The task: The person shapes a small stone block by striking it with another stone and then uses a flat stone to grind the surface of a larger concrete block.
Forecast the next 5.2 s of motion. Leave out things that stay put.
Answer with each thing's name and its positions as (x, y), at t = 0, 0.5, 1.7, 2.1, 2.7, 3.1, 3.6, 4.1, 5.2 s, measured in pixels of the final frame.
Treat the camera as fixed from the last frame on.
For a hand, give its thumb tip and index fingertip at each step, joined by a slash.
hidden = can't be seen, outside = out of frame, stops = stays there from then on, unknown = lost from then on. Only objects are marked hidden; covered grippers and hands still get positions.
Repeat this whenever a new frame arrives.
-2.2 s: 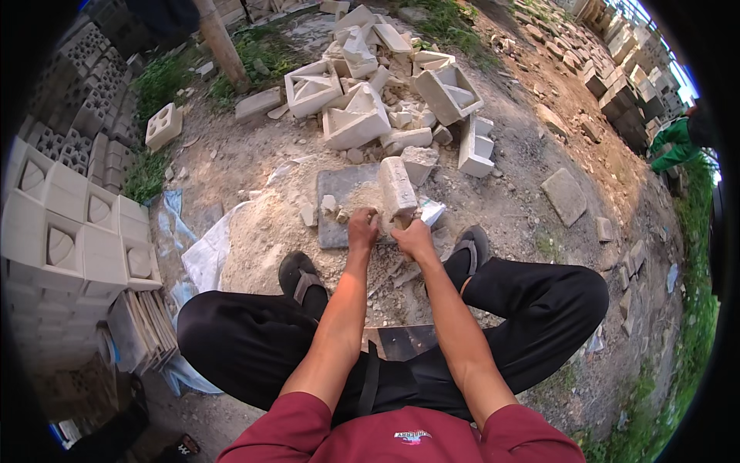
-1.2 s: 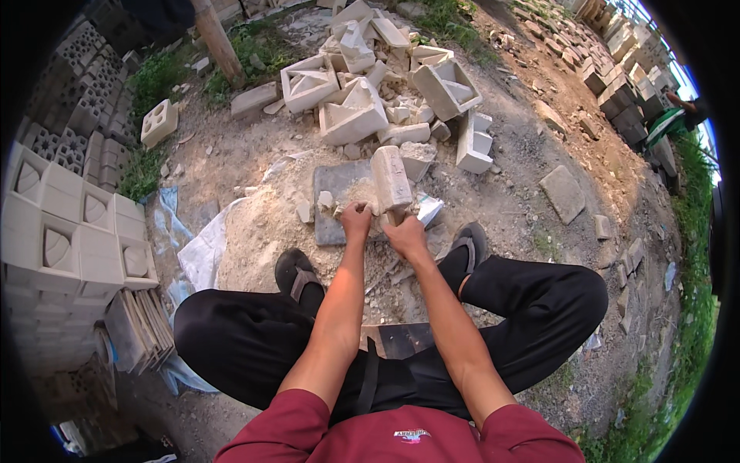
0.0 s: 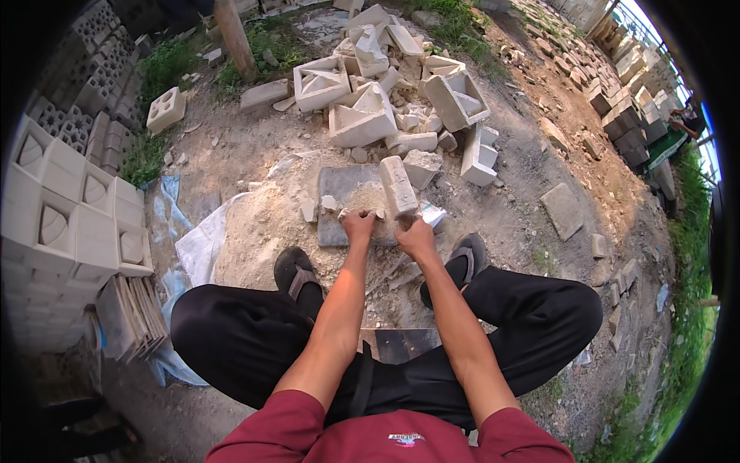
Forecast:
block-headed mallet with wooden handle: (398, 189) (402, 186) (399, 186) (394, 196) (390, 182) (388, 183) (407, 180) (409, 199) (388, 196)
left hand: (374, 212)/(370, 211) (377, 213)/(373, 206) (376, 218)/(372, 212) (376, 214)/(374, 209) (366, 206)/(373, 207) (359, 205)/(368, 204) (381, 207)/(376, 204) (373, 213)/(369, 208) (366, 212)/(365, 213)
right hand: (401, 229)/(413, 223) (399, 229)/(412, 222) (394, 229)/(408, 228) (392, 235)/(407, 229) (388, 229)/(400, 225) (388, 230)/(402, 224) (398, 223)/(412, 218) (397, 237)/(411, 239) (388, 239)/(401, 233)

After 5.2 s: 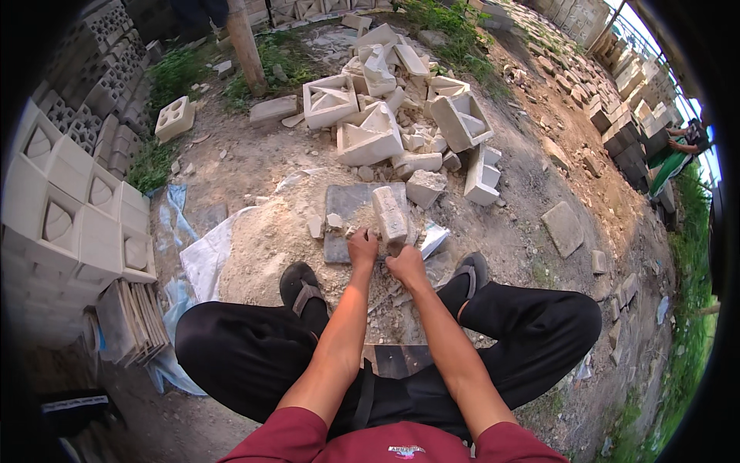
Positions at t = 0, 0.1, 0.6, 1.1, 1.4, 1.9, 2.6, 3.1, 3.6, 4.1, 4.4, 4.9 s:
block-headed mallet with wooden handle: (391, 214) (388, 208) (395, 207) (390, 214) (387, 200) (387, 212) (388, 201) (391, 202) (402, 211) (394, 218) (395, 199) (397, 212)

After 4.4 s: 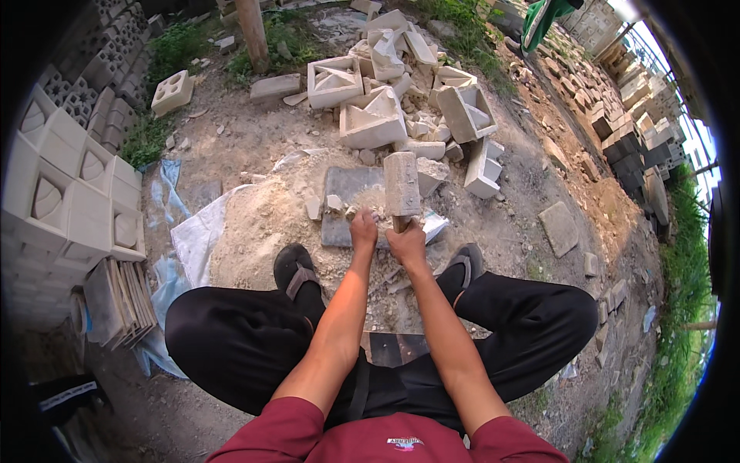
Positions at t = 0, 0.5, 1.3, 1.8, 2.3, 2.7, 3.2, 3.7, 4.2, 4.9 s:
block-headed mallet with wooden handle: (402, 185) (402, 199) (395, 188) (398, 197) (402, 201) (404, 198) (397, 193) (394, 181) stops
right hand: (392, 230)/(402, 224) (393, 236)/(406, 235) (390, 231)/(401, 229) (395, 236)/(410, 230) (398, 241)/(410, 236) (395, 236)/(409, 234) (397, 234)/(410, 233) (393, 226)/(404, 224) (391, 224)/(403, 217) (393, 224)/(407, 222)

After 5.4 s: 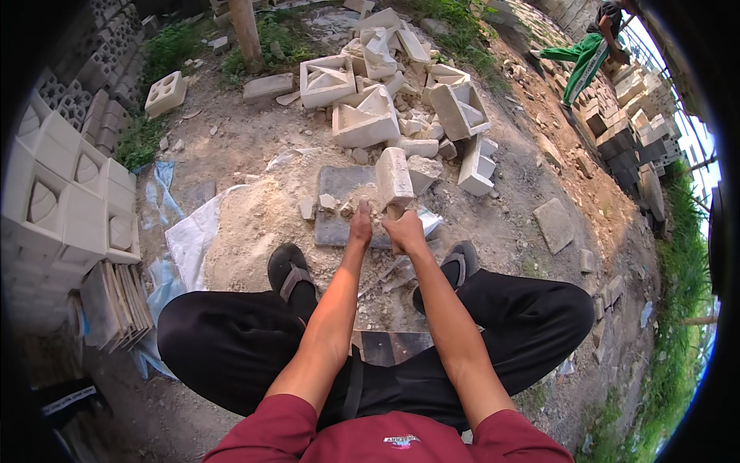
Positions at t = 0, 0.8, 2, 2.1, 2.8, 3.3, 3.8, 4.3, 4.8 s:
block-headed mallet with wooden handle: (394, 178) (388, 185) (398, 191) (397, 181) (382, 196) (400, 185) (394, 186) (414, 184) (411, 184)
left hand: (361, 198)/(368, 197) (349, 200)/(363, 196) (363, 218)/(355, 200) (361, 220)/(356, 203) (367, 220)/(357, 210) (366, 220)/(356, 209) (358, 227)/(348, 215) (345, 208)/(342, 206) (376, 211)/(371, 200)
right hand: (386, 222)/(400, 226) (387, 231)/(399, 231) (397, 232)/(409, 232) (392, 225)/(405, 226) (384, 235)/(398, 233) (396, 227)/(409, 227) (391, 230)/(403, 231) (402, 225)/(411, 231) (402, 225)/(412, 231)

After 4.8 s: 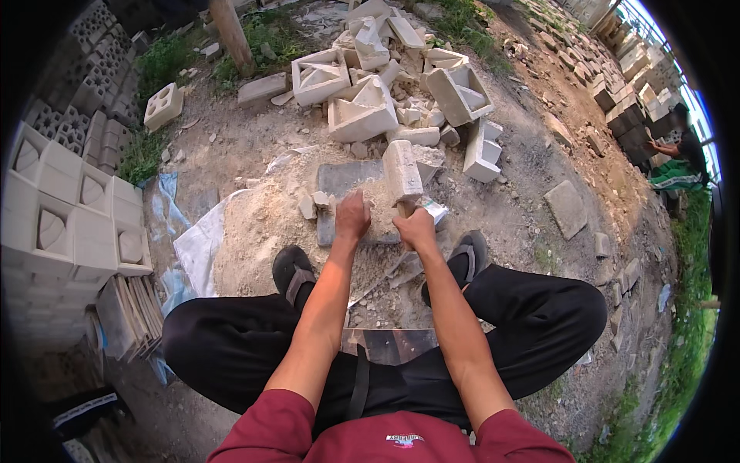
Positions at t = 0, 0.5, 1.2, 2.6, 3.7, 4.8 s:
block-headed mallet with wooden handle: (402, 172) (379, 186) (377, 193) (363, 188) (355, 195) (360, 171)
left hand: (369, 203)/(364, 193) (367, 218)/(361, 199) (363, 210)/(356, 197) (347, 202)/(350, 194) (324, 200)/(327, 196) (328, 224)/(328, 210)
right hand: (396, 217)/(408, 222) (383, 228)/(398, 226) (383, 236)/(396, 232) (370, 231)/(384, 230) (362, 235)/(377, 228) (367, 217)/(381, 218)

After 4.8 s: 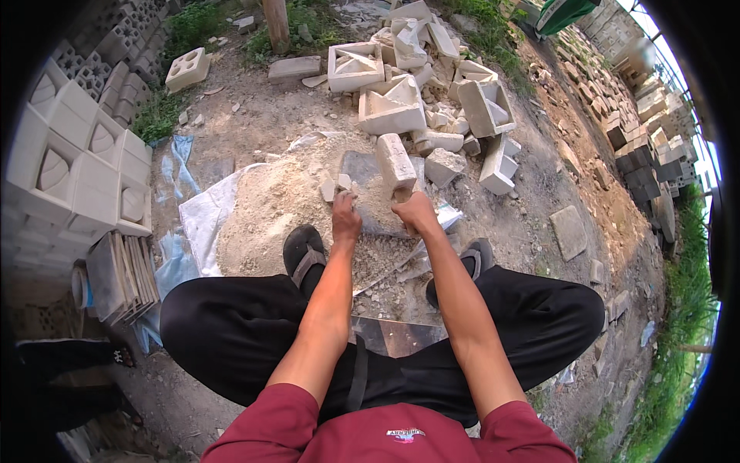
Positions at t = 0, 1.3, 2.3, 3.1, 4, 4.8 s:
block-headed mallet with wooden handle: (395, 163) (439, 196) stops
flat gray square slab: (379, 193) (379, 193) (379, 193) (386, 191) (379, 185) (364, 141)
small oblong concrete chunk: (327, 189) (327, 189) (327, 185) (329, 217) hidden hidden
small angular concrete chunk: (345, 182) (345, 182) (346, 180) (341, 206) stops
left hand: (353, 209)/(355, 195) (363, 212)/(349, 198) (339, 193)/(324, 182) (341, 226)/(326, 216) (343, 218)/(327, 215) (336, 198)/(325, 199)
right hand: (394, 208)/(406, 212) (434, 226)/(449, 223) (344, 192)/(352, 177) (372, 207)/(377, 215) (408, 211)/(414, 209) (385, 183)/(394, 172)

